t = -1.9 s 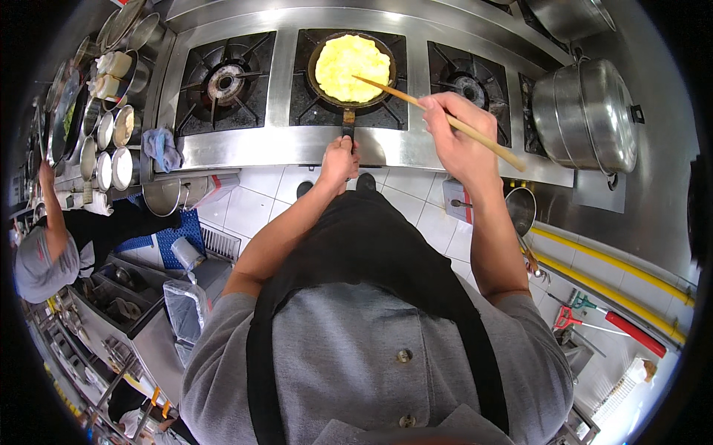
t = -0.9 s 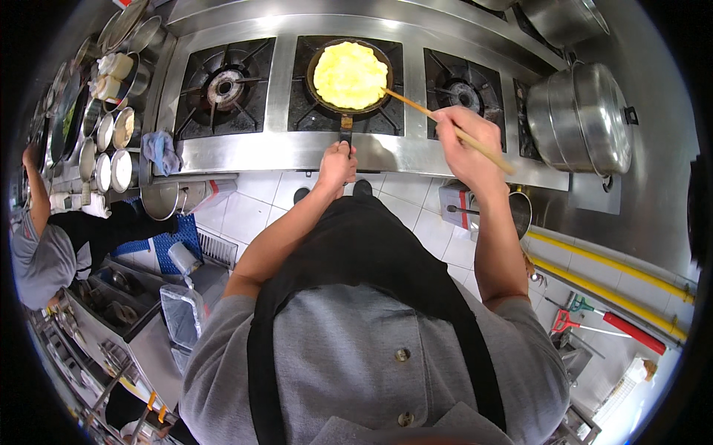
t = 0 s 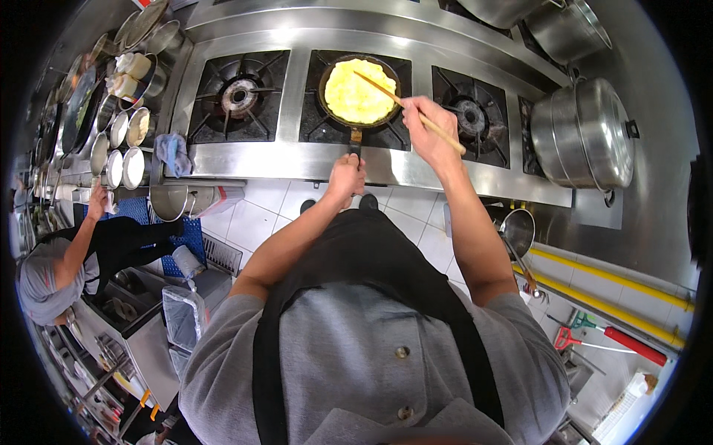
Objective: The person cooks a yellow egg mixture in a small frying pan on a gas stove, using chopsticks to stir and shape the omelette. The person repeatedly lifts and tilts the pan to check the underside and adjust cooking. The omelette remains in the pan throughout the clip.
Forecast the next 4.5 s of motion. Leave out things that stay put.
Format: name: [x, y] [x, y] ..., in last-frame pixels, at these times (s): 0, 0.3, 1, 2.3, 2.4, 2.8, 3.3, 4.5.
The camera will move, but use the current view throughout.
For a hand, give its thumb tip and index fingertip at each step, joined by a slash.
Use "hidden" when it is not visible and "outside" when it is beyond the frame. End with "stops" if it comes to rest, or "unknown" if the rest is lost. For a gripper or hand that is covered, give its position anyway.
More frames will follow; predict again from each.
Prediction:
long wooden spatula: [410, 110] [398, 118] [428, 140] [425, 118] [413, 114] [406, 121] [410, 120] [533, 253]
left hand: [357, 156]/[361, 165] [357, 156]/[361, 165] [356, 156]/[361, 165] [356, 156]/[362, 165] [356, 157]/[361, 165] [356, 156]/[362, 164] [355, 155]/[361, 163] [331, 157]/[342, 161]
right hand: [414, 105]/[412, 106] [400, 113]/[397, 112] [424, 134]/[421, 132] [418, 110]/[418, 111] [412, 109]/[413, 109] [405, 113]/[402, 112] [416, 117]/[415, 116] [537, 272]/[533, 265]

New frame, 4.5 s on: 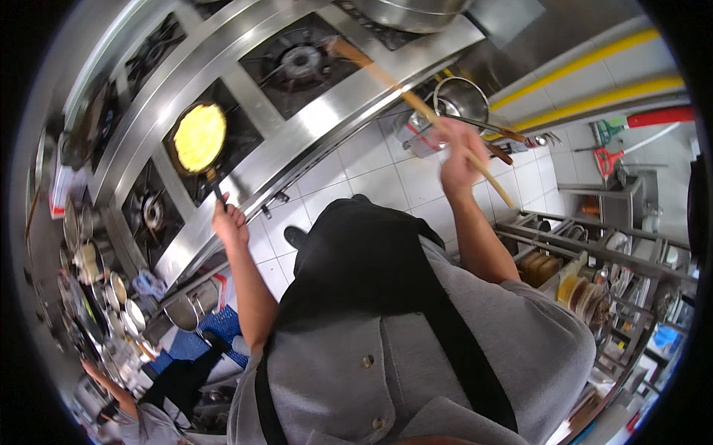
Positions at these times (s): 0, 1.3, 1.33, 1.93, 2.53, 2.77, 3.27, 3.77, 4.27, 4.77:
small frying pan with omelette: [199, 139] [194, 145] [195, 144] [191, 150] [191, 154] [192, 144] [194, 147] [75, 42] [181, 142] [203, 144]
left hand: [219, 199]/[229, 194] [279, 332]/[286, 334] [281, 335]/[287, 335] [291, 325]/[294, 322] [290, 329]/[292, 325] [291, 334]/[289, 331] [292, 331]/[289, 329] [289, 328]/[288, 323] [297, 321]/[294, 319] [303, 322]/[300, 320]
right hand: [454, 127]/[444, 124] [234, 165]/[234, 176] [233, 163]/[232, 174] [222, 174]/[227, 183] [238, 174]/[244, 190] [229, 170]/[234, 184] [235, 170]/[237, 181] [141, 45]/[162, 56] [221, 140]/[229, 153] [231, 175]/[234, 188]

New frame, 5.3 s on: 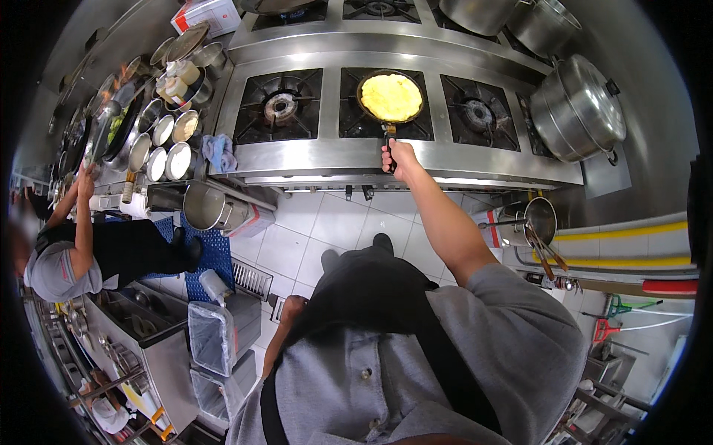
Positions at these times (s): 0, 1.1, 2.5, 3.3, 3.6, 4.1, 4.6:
left hand: [306, 302]/[303, 300] [304, 300]/[305, 300] [305, 301]/[304, 300] [306, 302]/[305, 298] [305, 299]/[305, 299] [307, 302]/[307, 302] [284, 277]/[290, 277]
right hand: [391, 139]/[386, 148] [392, 139]/[386, 148] [385, 147]/[388, 148] [395, 138]/[392, 147] [400, 140]/[398, 148] [396, 137]/[392, 143] [361, 200]/[362, 217]

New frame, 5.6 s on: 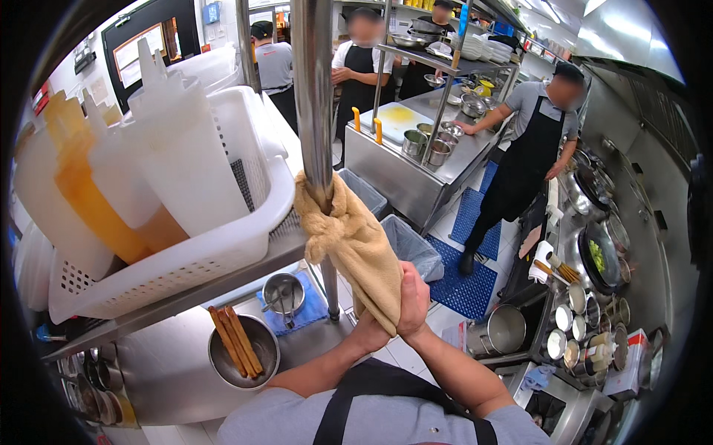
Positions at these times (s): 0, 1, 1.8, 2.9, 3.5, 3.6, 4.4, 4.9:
tan knotted towel: [359, 250] [354, 271] [354, 271] [366, 292] [395, 323] [385, 315] [372, 295] [378, 306]
bunch of fried golden rolls: [236, 342] [238, 334] [223, 284] [237, 257] stops
left hand: [405, 317]/[401, 287] [232, 335]/[221, 336] [222, 275]/[223, 270] [358, 297]/[386, 300] [411, 327]/[419, 317] [399, 327]/[406, 315] [387, 336]/[395, 330] [406, 361]/[413, 351]
right hand: [409, 272]/[388, 266] [306, 385]/[311, 373] [228, 279]/[236, 279] [371, 341]/[370, 334] [405, 383]/[412, 363] [401, 386]/[403, 378] [377, 377]/[379, 361] [406, 381]/[401, 373]

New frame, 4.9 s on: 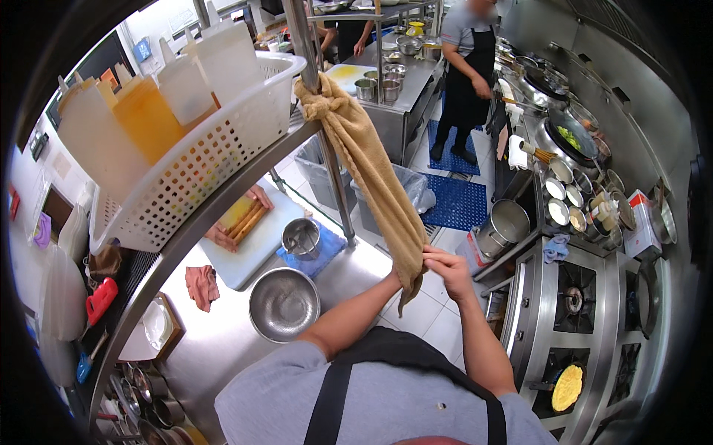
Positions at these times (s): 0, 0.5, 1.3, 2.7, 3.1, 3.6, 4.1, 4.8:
tan knotted towel: [373, 178] [381, 168] [371, 187] [523, 308] stops
left hand: [426, 260]/[428, 248] [410, 274]/[420, 263] [414, 285]/[420, 282] [414, 307]/[414, 310] [411, 305]/[412, 308] [403, 308]/[402, 311] [389, 319]/[391, 314] [388, 316]/[394, 314]
right hand: [431, 263]/[423, 257] [420, 279]/[426, 262] [444, 309]/[432, 308] [539, 377]/[538, 377] [549, 394]/[541, 393] [544, 397]/[537, 400] [538, 398]/[535, 400] [633, 396]/[620, 401]

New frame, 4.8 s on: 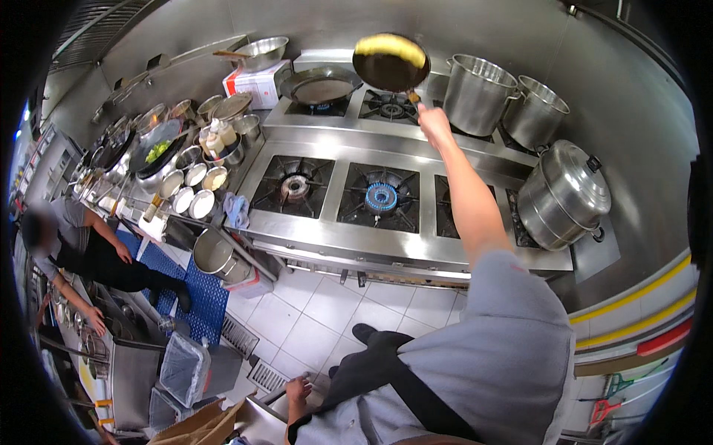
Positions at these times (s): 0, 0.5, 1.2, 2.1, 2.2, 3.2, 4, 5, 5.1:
small frying pan with omelette: [391, 62] [382, 194] [385, 188] [385, 190] [384, 193] [402, 36] [386, 194] [395, 51] [402, 85]
left hand: [310, 385]/[308, 379] [310, 390]/[310, 391] [316, 390]/[318, 394] [314, 386]/[316, 390] [314, 387]/[317, 390] [308, 390]/[309, 395] [310, 386]/[312, 388] [327, 390]/[323, 390] [327, 386]/[324, 388]
right hand: [419, 105]/[420, 121] [385, 230]/[383, 237] [380, 224]/[378, 229] [384, 226]/[380, 233] [380, 231]/[376, 237] [428, 85]/[429, 97] [385, 229]/[385, 236] [415, 86]/[415, 105] [422, 123]/[423, 139]

